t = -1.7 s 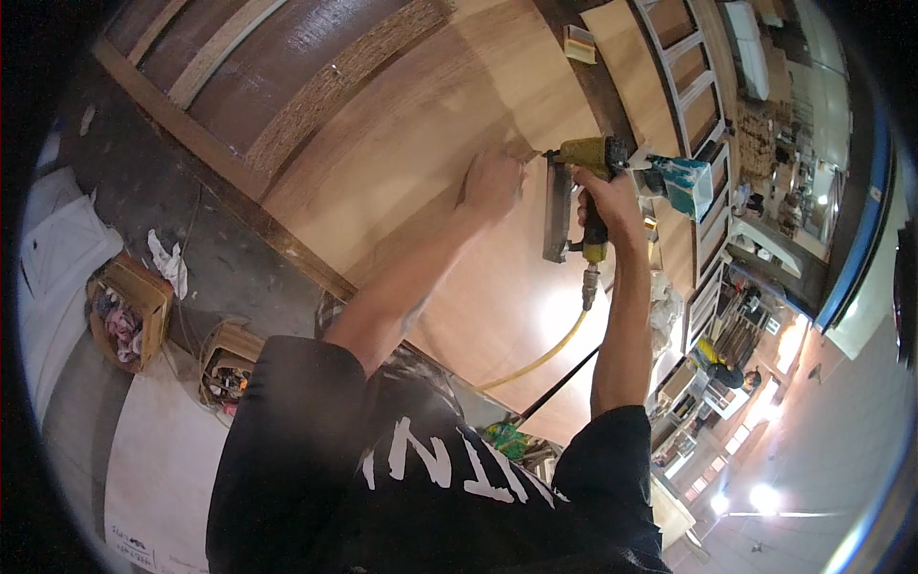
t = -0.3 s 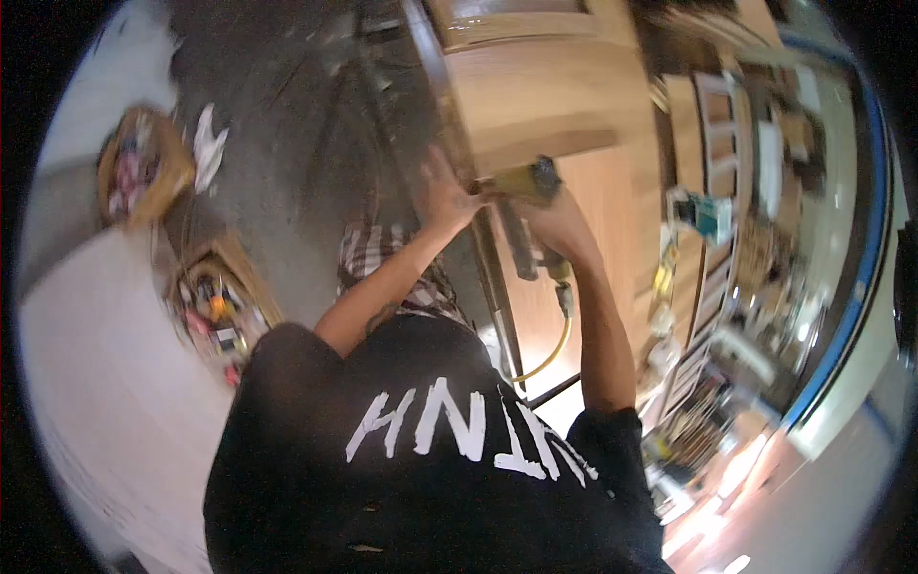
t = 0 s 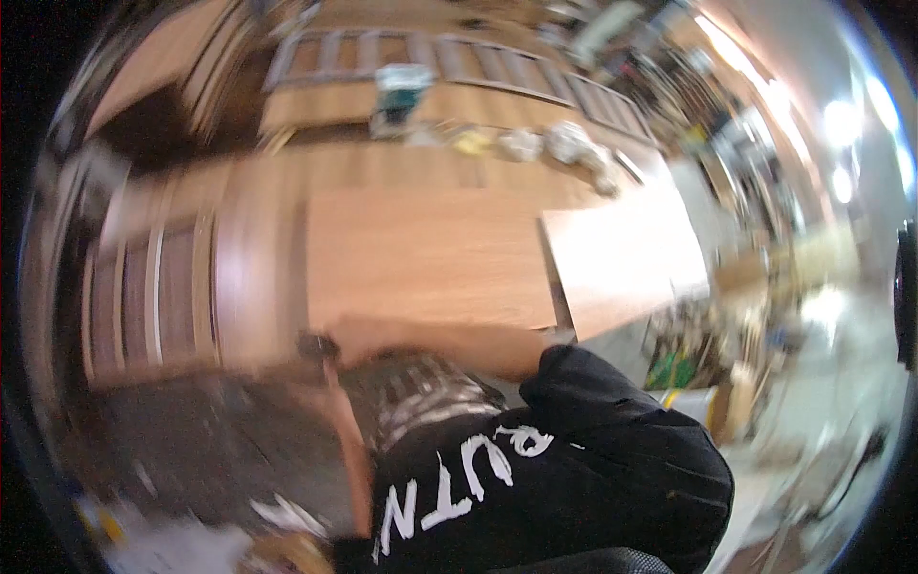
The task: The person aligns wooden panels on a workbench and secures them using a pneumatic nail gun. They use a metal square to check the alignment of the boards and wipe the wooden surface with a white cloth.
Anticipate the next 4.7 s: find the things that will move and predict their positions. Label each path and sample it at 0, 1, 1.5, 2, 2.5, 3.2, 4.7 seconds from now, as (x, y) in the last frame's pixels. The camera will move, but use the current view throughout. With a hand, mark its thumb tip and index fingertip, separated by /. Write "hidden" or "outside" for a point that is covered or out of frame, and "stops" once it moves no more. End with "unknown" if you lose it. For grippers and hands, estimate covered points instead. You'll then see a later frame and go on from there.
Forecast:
yellow pneumatic nail gun: (318, 346) (626, 287) (607, 289) (608, 291) (608, 291) (608, 291) (577, 221)
wooden panel with frame backing: (427, 261) (427, 261) (427, 261) (427, 261) (431, 271) (423, 300) (419, 309)
left hand: (326, 359)/(286, 377) (269, 395)/(279, 403) (278, 397)/(282, 395) (268, 376)/(281, 389) (307, 367)/(280, 354) (290, 393)/(271, 387) (515, 262)/(518, 233)
right hand: (343, 358)/(346, 343) (605, 294)/(619, 278) (584, 300)/(593, 287) (551, 339)/(561, 328) (558, 336)/(570, 325) (549, 350)/(549, 347) (570, 223)/(566, 225)

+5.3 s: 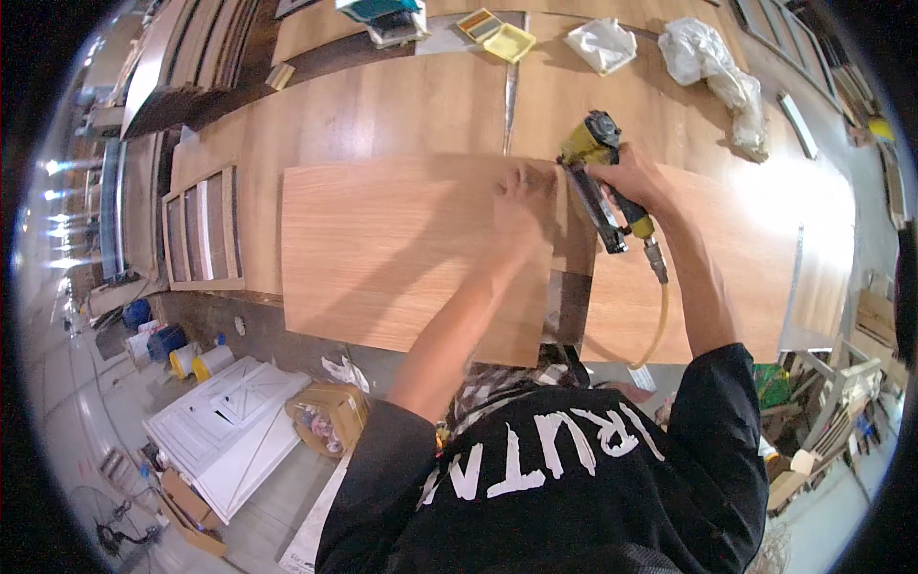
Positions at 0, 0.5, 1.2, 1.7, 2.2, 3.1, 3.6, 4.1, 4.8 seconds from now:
yellow pneumatic nail gun: (601, 175) (615, 203) (682, 282) (662, 290) (662, 290) (681, 268) (649, 341) (321, 352) (318, 347)
wooden panel with frame backing: (416, 255) (422, 258) (438, 251) (443, 232) (439, 240) (439, 229) (430, 238) (404, 250) (404, 249)
left hand: (554, 221)/(548, 177) (557, 221)/(557, 186) (303, 339)/(295, 338) (309, 315)/(324, 302) (330, 311)/(336, 303) (325, 314)/(334, 308) (323, 319)/(333, 314) (338, 314)/(346, 311) (351, 312)/(350, 303)
right hand: (598, 173)/(610, 174) (595, 184)/(603, 180) (666, 279)/(685, 268) (602, 337)/(604, 339) (645, 306)/(678, 301) (663, 277)/(701, 268) (651, 342)/(674, 336) (336, 361)/(347, 339) (344, 356)/(332, 335)

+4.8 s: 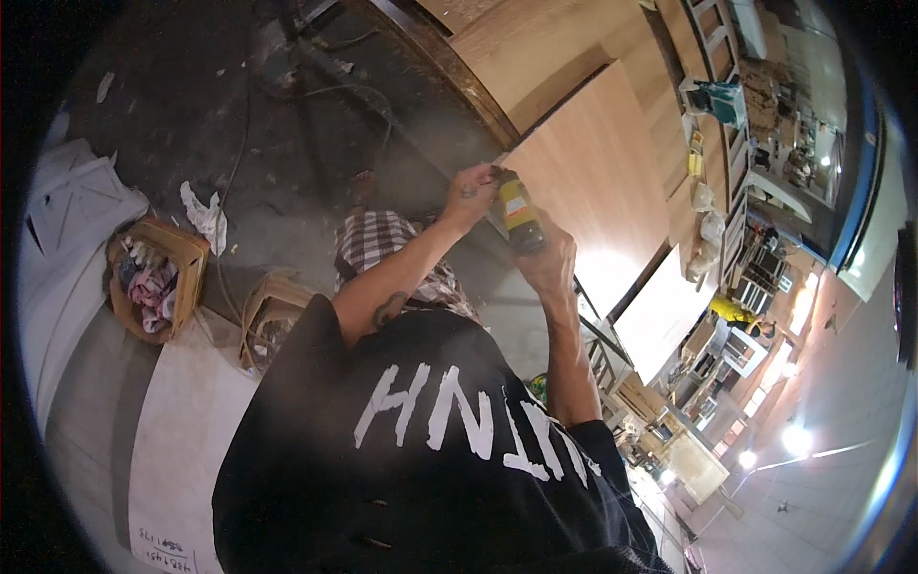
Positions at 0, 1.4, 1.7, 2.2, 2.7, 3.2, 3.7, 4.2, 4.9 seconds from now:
yellow pneumatic nail gun: (516, 212) (536, 216) (624, 311) (645, 319) stops
wooden panel with frame backing: (595, 187) (597, 182) (594, 185) (573, 182) (599, 205) (620, 222) (649, 207) (605, 140) (556, 124)
left hand: (499, 183)/(510, 174) (503, 179)/(503, 172) (502, 191)/(504, 182) (514, 211)/(509, 210) (555, 214)/(531, 207) (553, 108)/(543, 90) outside outside (488, 20)/(480, 7)
right hand: (518, 238)/(528, 208) (528, 241)/(545, 217) (619, 309)/(620, 302) (633, 312)/(653, 308) (620, 289)/(639, 279) (656, 320)/(663, 312) (709, 323)/(723, 323) (685, 215)/(675, 220) (638, 298)/(645, 304)

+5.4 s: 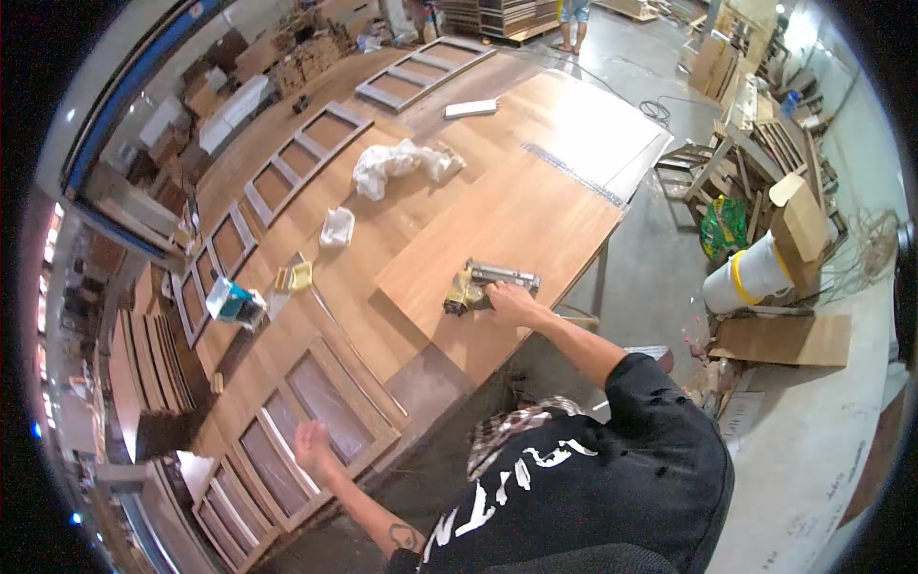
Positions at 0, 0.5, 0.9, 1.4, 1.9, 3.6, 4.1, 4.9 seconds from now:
yellow pneumatic nail gun: (485, 287) (634, 198) (614, 136) (610, 146) stops
thin plywood panel: (499, 258) (499, 258) (499, 258) (499, 258) (501, 255) (508, 242) (514, 244) (516, 244)
left hand: (321, 426)/(304, 424) (426, 423)/(408, 423) (480, 379)/(457, 383) (471, 403)/(490, 410) (476, 386)/(454, 393) (485, 376)/(460, 377) (484, 379)/(464, 376) (475, 377)/(463, 381)
right hand: (488, 313)/(496, 296) (636, 205)/(644, 214) (613, 149)/(621, 150) (612, 191)/(609, 177) (623, 225)/(621, 215) (613, 213)/(603, 200) (613, 228)/(614, 211) (609, 218)/(610, 214)

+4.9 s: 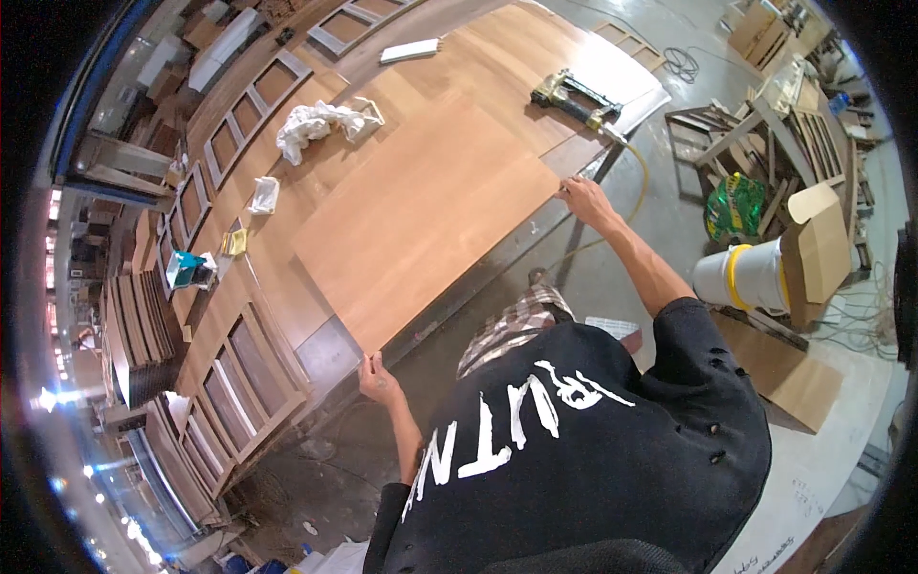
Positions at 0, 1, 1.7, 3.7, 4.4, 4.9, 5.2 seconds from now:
white cloth: (316, 128) (316, 128) (299, 136) (357, 283) (320, 154) (332, 131) (332, 131)
left hand: (376, 353)/(366, 354) (379, 357)/(374, 356) (419, 436)/(403, 438) (326, 271)/(339, 243) (352, 402)/(375, 411) (358, 373)/(360, 381) (373, 362)/(366, 361)
right hand: (559, 194)/(563, 188) (573, 187)/(575, 183) (305, 147)/(310, 133) (380, 316)/(348, 262) (347, 162)/(340, 149) (579, 188)/(579, 177) (568, 193)/(566, 182)

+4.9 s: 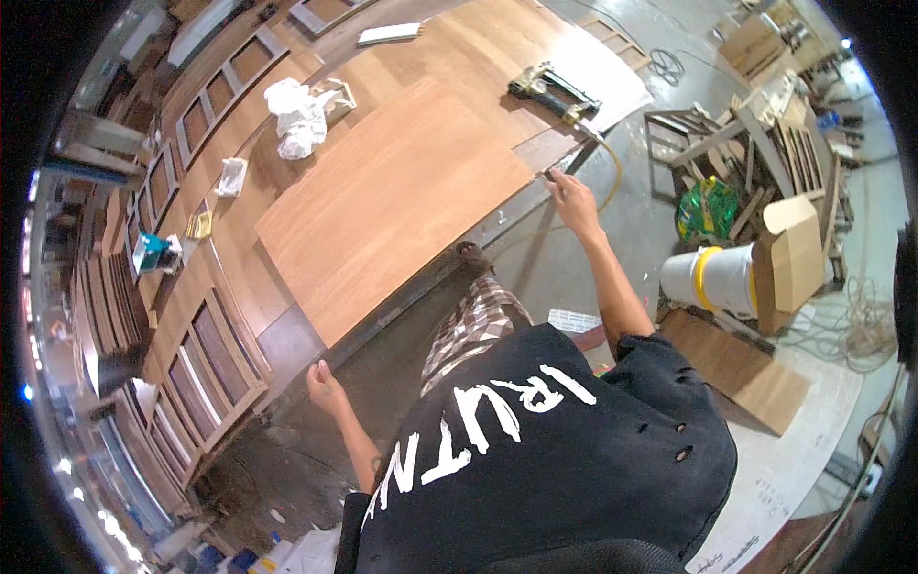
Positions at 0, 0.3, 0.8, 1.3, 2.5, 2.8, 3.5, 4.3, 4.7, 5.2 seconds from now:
left hand: (323, 361)/(324, 369) (337, 349)/(330, 348) (337, 344)/(328, 340) (340, 344)/(338, 342) (341, 340)/(335, 344) (328, 351)/(327, 351) (338, 354)/(332, 350) (334, 354)/(332, 356) (478, 181)/(454, 166) (499, 170)/(471, 157)
right hand: (554, 183)/(555, 172) (542, 187)/(541, 176) (544, 186)/(538, 177) (546, 186)/(541, 183) (543, 194)/(537, 192) (538, 199)/(532, 196) (535, 195)/(536, 197) (539, 190)/(538, 192) (543, 191)/(537, 190) (550, 137)/(554, 104)

